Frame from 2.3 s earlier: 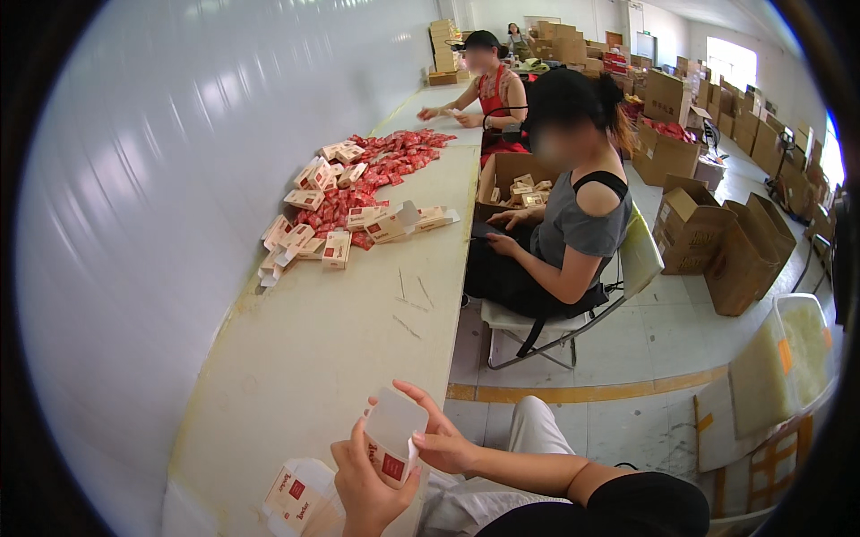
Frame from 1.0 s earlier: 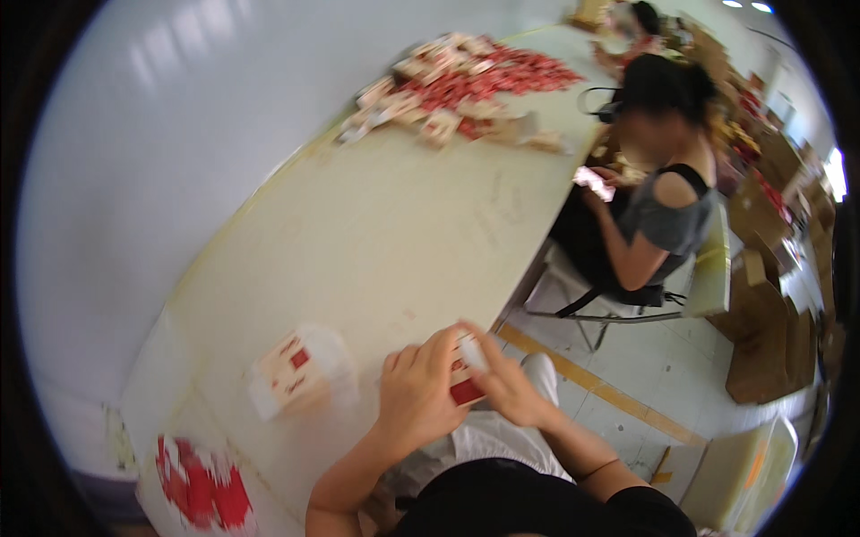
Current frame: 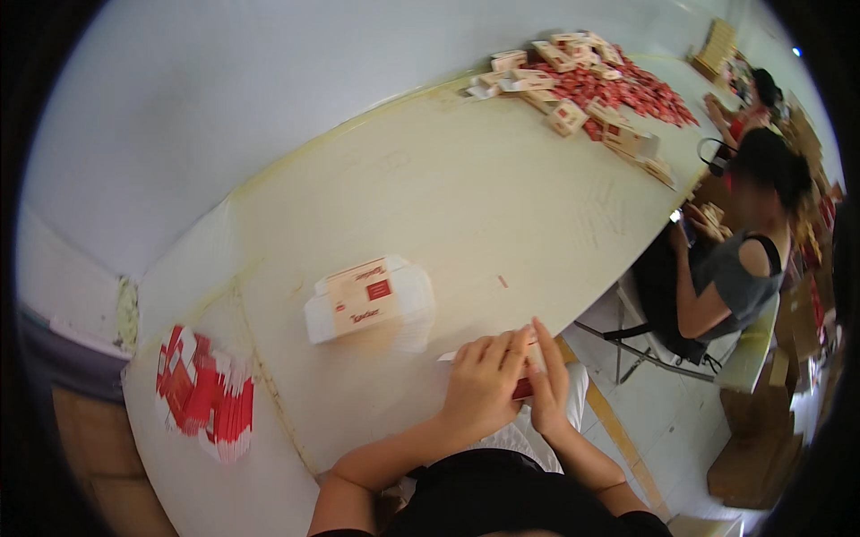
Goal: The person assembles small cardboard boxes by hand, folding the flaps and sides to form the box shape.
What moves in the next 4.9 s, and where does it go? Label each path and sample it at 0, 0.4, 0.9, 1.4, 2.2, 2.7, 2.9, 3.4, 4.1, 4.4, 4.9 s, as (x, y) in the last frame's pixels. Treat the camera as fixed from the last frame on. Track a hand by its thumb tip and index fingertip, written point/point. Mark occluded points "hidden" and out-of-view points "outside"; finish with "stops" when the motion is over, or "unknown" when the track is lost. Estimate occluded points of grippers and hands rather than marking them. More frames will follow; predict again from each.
cream Loacker box: (519, 368) (531, 362) (527, 335) (556, 116) stops
cream Loacker box: (363, 295) (363, 295) (363, 295) (374, 296) (430, 344) (467, 357) (475, 360) (477, 361) (481, 359) (482, 364) (488, 364)
left hand: (522, 378)/(529, 330) (527, 370)/(512, 316) (510, 373)/(482, 306) (384, 329)/(368, 254) (437, 362)/(427, 309) (470, 369)/(473, 315) (471, 371)/(474, 318) (476, 372)/(479, 319) (489, 368)/(483, 318) (487, 371)/(484, 324) (490, 370)/(498, 326)
right hand: (534, 363)/(541, 319) (536, 367)/(534, 335) (547, 296)/(532, 288) (463, 320)/(458, 285) (472, 354)/(486, 293) (473, 369)/(481, 306) (483, 366)/(484, 308) (501, 369)/(496, 309) (492, 367)/(499, 317) (494, 371)/(500, 324) (509, 350)/(503, 309)

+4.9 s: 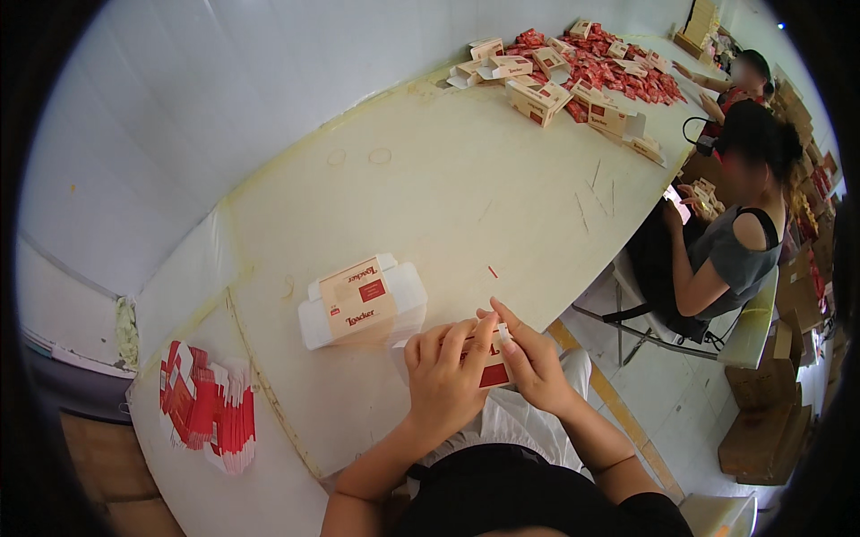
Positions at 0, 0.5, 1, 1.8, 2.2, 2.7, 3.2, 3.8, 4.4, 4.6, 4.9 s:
cream Loacker box: (484, 357) (493, 359) (490, 356) (479, 92) stops
cream Loacker box: (357, 297) (357, 297) (357, 297) (364, 292) (367, 292) (376, 296) (451, 321) (513, 354) (531, 365) (527, 369) (525, 369)
left hand: (487, 363)/(490, 318) (489, 363)/(499, 318) (493, 360)/(491, 316) (378, 330)/(365, 253) (383, 330)/(366, 249) (385, 333)/(374, 254) (467, 344)/(446, 274) (503, 362)/(520, 315) (522, 378)/(530, 330) stops
right hand: (503, 342)/(495, 300) (515, 342)/(503, 304) (490, 360)/(502, 302) (527, 300)/(520, 278) (453, 323)/(454, 286) (413, 319)/(419, 292) (491, 352)/(495, 318) (550, 377)/(556, 337) (533, 371)/(547, 314) (533, 374)/(535, 320) (541, 369)/(537, 319)

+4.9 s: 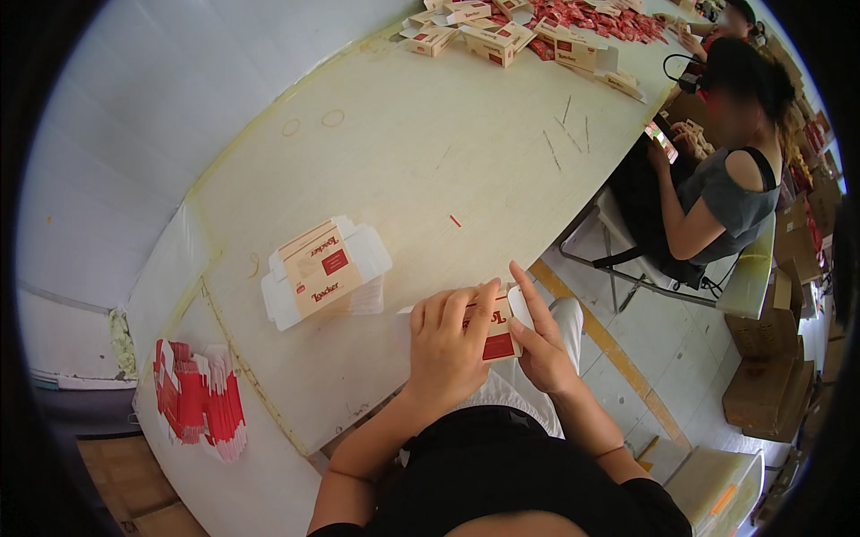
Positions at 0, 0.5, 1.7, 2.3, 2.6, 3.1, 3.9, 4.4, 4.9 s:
cream Loacker box: (489, 328) (493, 332) (497, 334) (490, 347) (480, 342) (529, 122) (514, 36) stops
cream Loacker box: (320, 267) (320, 267) (320, 267) (320, 267) (320, 267) (320, 267) (331, 277) (392, 320) (430, 334)
left hand: (487, 335)/(494, 283) (482, 337)/(497, 289) (501, 348)/(494, 292) (490, 363)/(490, 308) (489, 353)/(488, 299) (452, 323)/(393, 229) (364, 306)/(334, 234) (416, 334)/(400, 282) (441, 335)/(429, 279)
right hand: (511, 326)/(505, 269) (516, 328)/(501, 282) (522, 305)/(482, 266) (491, 305)/(452, 305) (489, 308)/(474, 278) (538, 165)/(535, 149) (457, 287)/(447, 255) (455, 338)/(455, 267) (439, 340)/(437, 271)

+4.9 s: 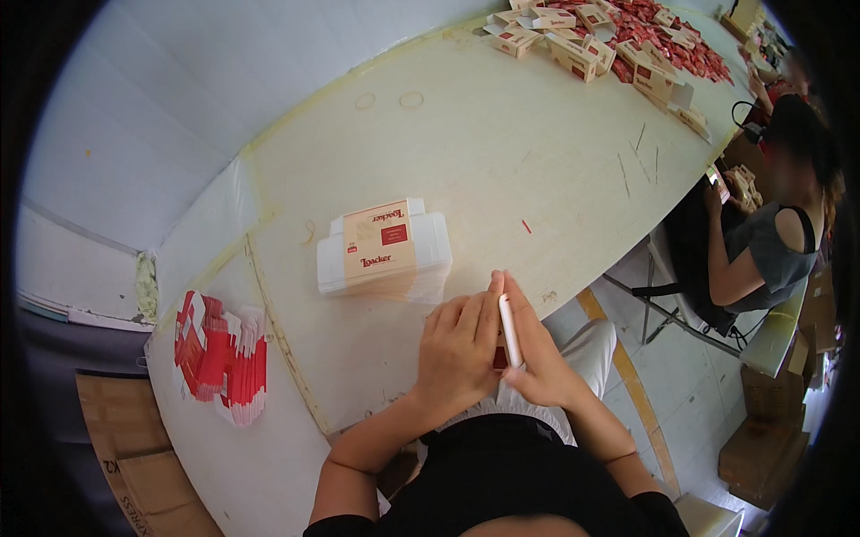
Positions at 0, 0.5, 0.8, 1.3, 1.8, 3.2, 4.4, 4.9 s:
cream Loacker box: (497, 336) (505, 338) (515, 339) (509, 336) (525, 346) (513, 348) (662, 91) (662, 91)
cream Loacker box: (379, 240) (379, 240) (379, 240) (379, 240) (379, 240) (379, 240) (395, 249) (454, 321)
left hand: (498, 337)/(502, 280) (511, 342)/(510, 284) (517, 342)/(516, 287) (511, 338)/(513, 290) (527, 356)/(535, 306) (523, 379)/(522, 306) (419, 284)/(393, 198) (466, 331)/(465, 269)
right hand: (501, 343)/(511, 273) (521, 343)/(524, 276) (532, 347)/(534, 277) (507, 347)/(525, 281) (547, 314)/(508, 290) (522, 334)/(515, 302) (597, 305)/(593, 284) (498, 347)/(516, 290)

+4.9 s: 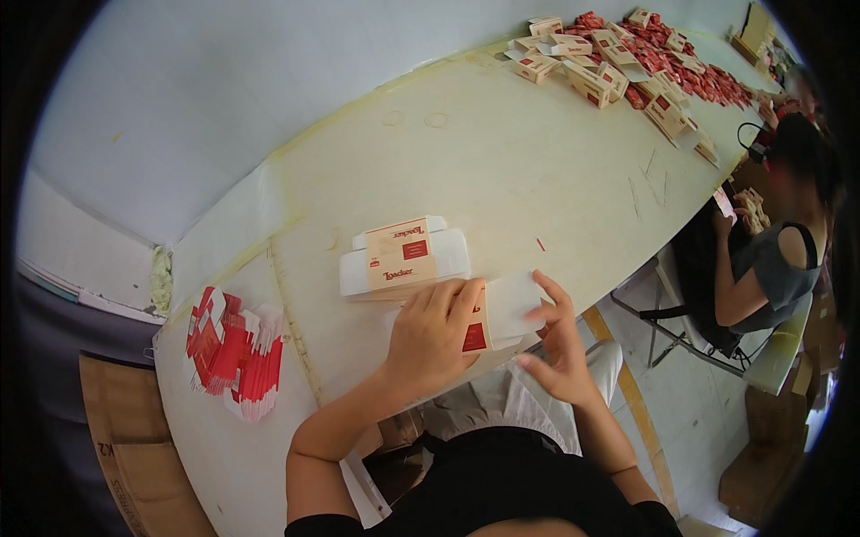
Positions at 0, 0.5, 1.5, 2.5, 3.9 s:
cream Loacker box: (470, 326) (509, 334) (525, 348) (530, 365) (614, 53)
left hand: (480, 339)/(482, 280) (512, 350)/(523, 300) (527, 347)/(526, 301) (538, 358)/(553, 328) (407, 306)/(399, 225)
right hand: (509, 354)/(528, 300) (534, 336)/(560, 281) (541, 350)/(548, 289) (561, 347)/(538, 311) (587, 285)/(580, 271)

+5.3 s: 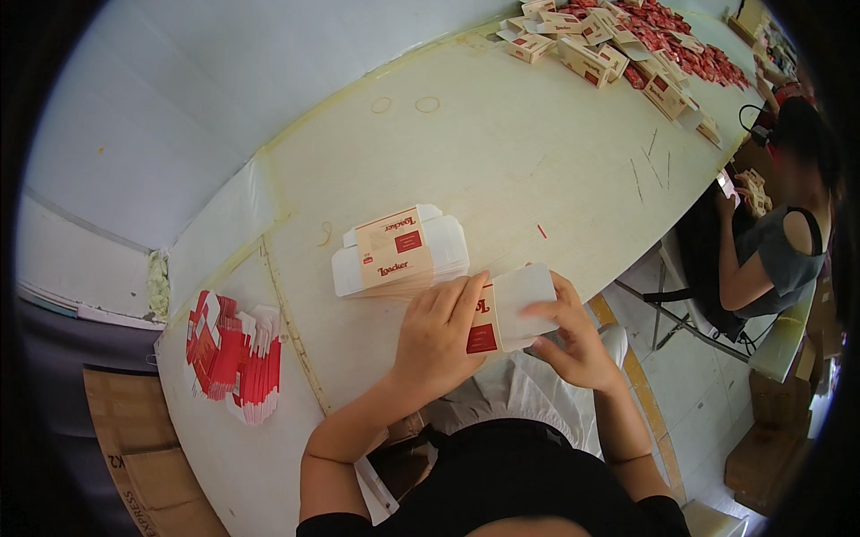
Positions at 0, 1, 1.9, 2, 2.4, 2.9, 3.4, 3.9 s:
cream Loacker box: (481, 320) (507, 351) (508, 347) (508, 348) (513, 343) (573, 48) (543, 48) (543, 48)
cream Loacker box: (394, 247) (394, 247) (394, 247) (394, 247) (394, 247) (391, 249) (395, 247) (485, 309)
left hand: (484, 338)/(484, 270) (504, 352)/(512, 297) (507, 350)/(518, 300) (508, 349)/(517, 302) (514, 354)/(519, 295) (400, 291)/(377, 208) (389, 294)/(379, 204) (478, 344)/(476, 250)
right hand: (532, 347)/(528, 306) (516, 372)/(523, 288) (515, 353)/(531, 284) (512, 353)/(531, 283) (519, 341)/(532, 277) (613, 182)/(598, 176) (591, 254)/(582, 240) (540, 328)/(537, 280)

